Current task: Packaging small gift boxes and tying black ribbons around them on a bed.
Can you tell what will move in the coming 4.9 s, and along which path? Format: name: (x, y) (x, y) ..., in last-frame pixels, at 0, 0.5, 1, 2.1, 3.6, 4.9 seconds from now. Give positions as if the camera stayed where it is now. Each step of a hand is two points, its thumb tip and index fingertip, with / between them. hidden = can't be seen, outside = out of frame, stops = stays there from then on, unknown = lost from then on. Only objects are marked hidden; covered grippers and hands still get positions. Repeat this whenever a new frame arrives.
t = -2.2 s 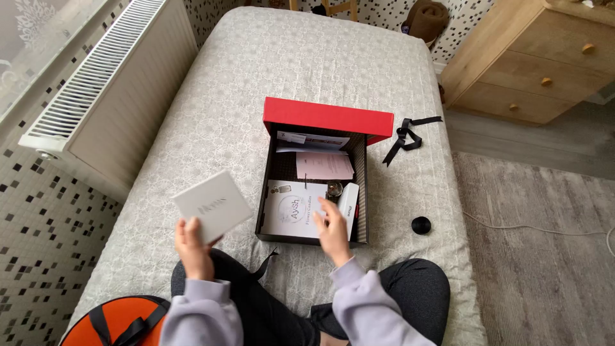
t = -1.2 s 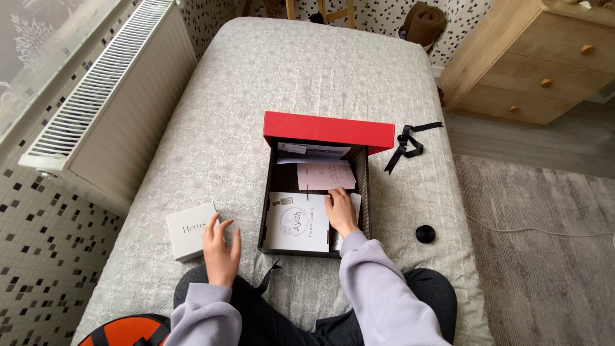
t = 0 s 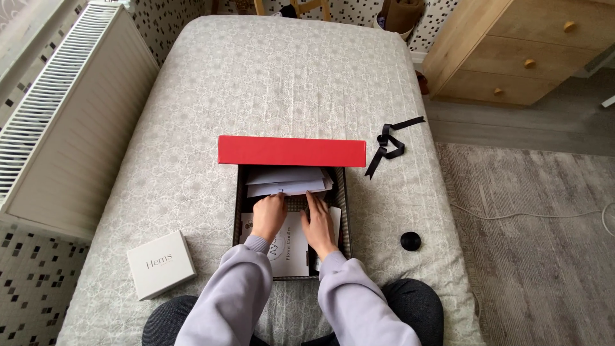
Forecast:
left hand: (283, 202)/(282, 198) (279, 207)/(273, 199) (265, 193)/(270, 180) (285, 204)/(287, 195) (283, 234)/(262, 212) (236, 268)/(222, 248)
right hand: (303, 210)/(306, 192) (303, 206)/(303, 199) (305, 205)/(303, 198) (306, 206)/(300, 195) (285, 231)/(303, 233) (300, 224)/(303, 228)

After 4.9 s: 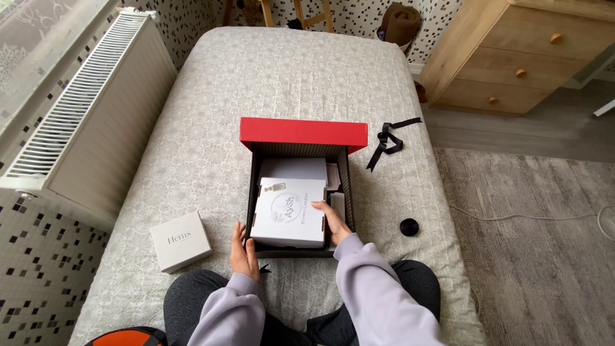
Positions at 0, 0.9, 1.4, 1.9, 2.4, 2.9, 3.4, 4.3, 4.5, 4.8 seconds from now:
large box with red lid: (301, 187) (303, 185) (305, 189) (303, 197) (297, 198) stops
white Aysh candle box: (289, 211) (405, 254) (424, 269) (444, 285) (388, 232) (323, 198) (321, 195) (320, 203) (321, 208) (318, 198)
left hand: (249, 239)/(237, 222) (281, 141)/(294, 99) (286, 149)/(292, 136) (283, 249)/(296, 229) (284, 259)/(298, 237) (274, 256)/(271, 232) (257, 250)/(240, 228) (250, 253)/(242, 242) (250, 258)/(242, 244) (250, 248)/(242, 230)
right hand: (307, 200)/(309, 207) (444, 267)/(427, 250) unknown

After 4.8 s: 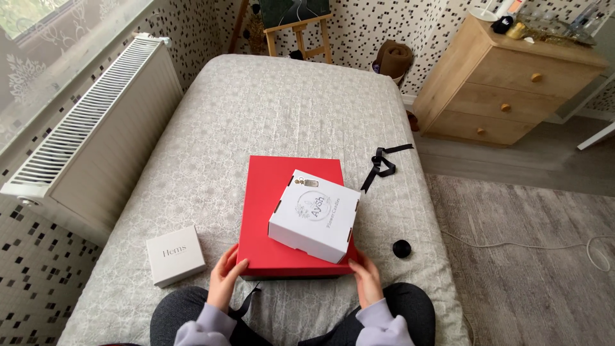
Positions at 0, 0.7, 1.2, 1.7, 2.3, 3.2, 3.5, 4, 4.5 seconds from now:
white Aysh candle box: (314, 214) (316, 225) (313, 227) (311, 225) (312, 223) (317, 217) (318, 217) (326, 204) (323, 208)
left hand: (246, 261)/(239, 243) (252, 201)/(245, 185) (253, 199)/(247, 184) (256, 185)/(250, 174) (263, 235)/(272, 229) (278, 226)/(276, 215) (280, 224)/(279, 213) (298, 177)/(299, 176) (293, 168)/(292, 188)
right hand: (351, 262)/(355, 245) (351, 224)/(351, 224) (350, 214)/(349, 202) (340, 196)/(337, 185) (355, 215)/(349, 208) (357, 205)/(356, 200) (358, 205)/(356, 199) (377, 166)/(361, 164) (373, 165)/(361, 176)

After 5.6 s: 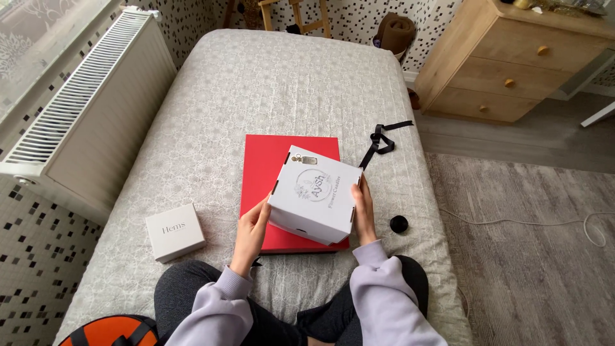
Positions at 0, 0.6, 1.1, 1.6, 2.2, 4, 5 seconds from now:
white Aysh candle box: (315, 193) (313, 203) (311, 206) (308, 203) (293, 215) stops
loose black ribbon: (381, 142) (381, 142) (381, 142) (381, 142) (381, 142) (382, 167) (285, 173)
left hand: (268, 202)/(274, 193) (284, 195)/(284, 187) (280, 199)/(281, 185) (268, 235)/(256, 220) (262, 295)/(245, 270) (280, 254)/(255, 216) (249, 170)/(243, 174)
right hand: (351, 181)/(359, 167) (345, 190)/(345, 179) (345, 193)/(346, 182) (342, 198)/(345, 189) (320, 237)/(336, 229) (387, 154)/(383, 145) (321, 173)/(323, 167)

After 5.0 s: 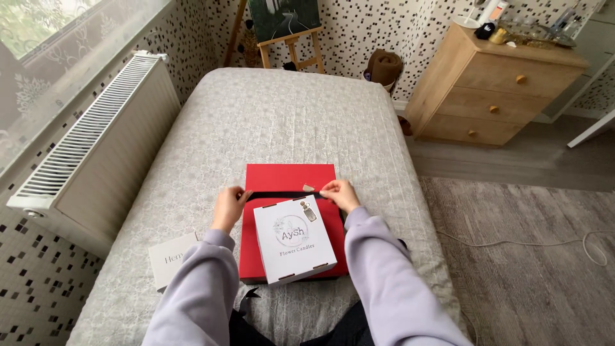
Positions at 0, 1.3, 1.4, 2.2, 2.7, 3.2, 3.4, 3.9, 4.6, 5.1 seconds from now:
white Aysh candle box: (293, 238) (299, 261) (302, 253) (288, 238) (288, 238) (294, 233) stops
loose black ribbon: (285, 194) (311, 216) (255, 240) (287, 236) (286, 238) (333, 233) (335, 234) (296, 233) (298, 230) (325, 229)
left hand: (252, 192)/(246, 196) (253, 237)/(243, 236) (252, 238)/(241, 240) (237, 248)/(222, 250) (246, 237)/(240, 230) (277, 223)/(266, 211) (269, 226)/(260, 215) (244, 231)/(240, 234) (238, 216)/(229, 227) (276, 207)/(268, 223)
right hand: (319, 193)/(321, 188) (330, 286)/(322, 271) (333, 276)/(323, 262) (324, 237)/(327, 240) (327, 227)/(330, 228) (334, 231)/(339, 226) (334, 233)/(337, 235) (343, 226)/(344, 228) (355, 233)/(350, 224) (381, 224)/(375, 225)

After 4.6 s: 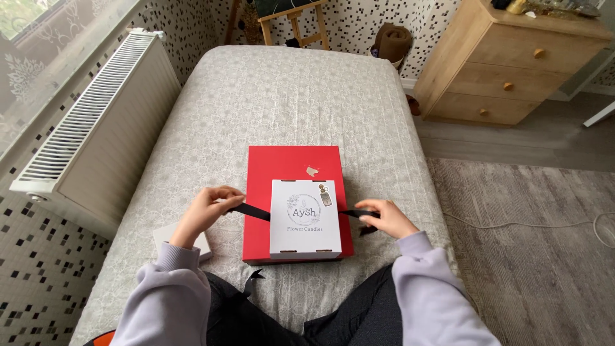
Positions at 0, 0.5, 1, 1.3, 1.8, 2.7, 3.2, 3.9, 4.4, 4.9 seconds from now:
loose black ribbon: (304, 215) (332, 214) (305, 201) (293, 203) (308, 199) (299, 213) (302, 216) (307, 202) (302, 205) (301, 209)
left hand: (243, 202)/(234, 213) (282, 193)/(274, 209) (309, 215)/(315, 192) (312, 204)/(308, 211) (311, 204)/(310, 203) (305, 213)/(295, 209) (300, 207)/(300, 213) (297, 209)/(294, 213) (292, 224)/(289, 224) (297, 232)/(293, 237)
right hand: (362, 217)/(356, 208) (389, 209)/(383, 209) (320, 204)/(314, 205) (296, 192)/(287, 190) (319, 197)/(317, 196) (299, 226)/(303, 223) (308, 191)/(305, 196) (306, 194)/(308, 186) (306, 187)/(306, 185) (301, 182)/(304, 187)

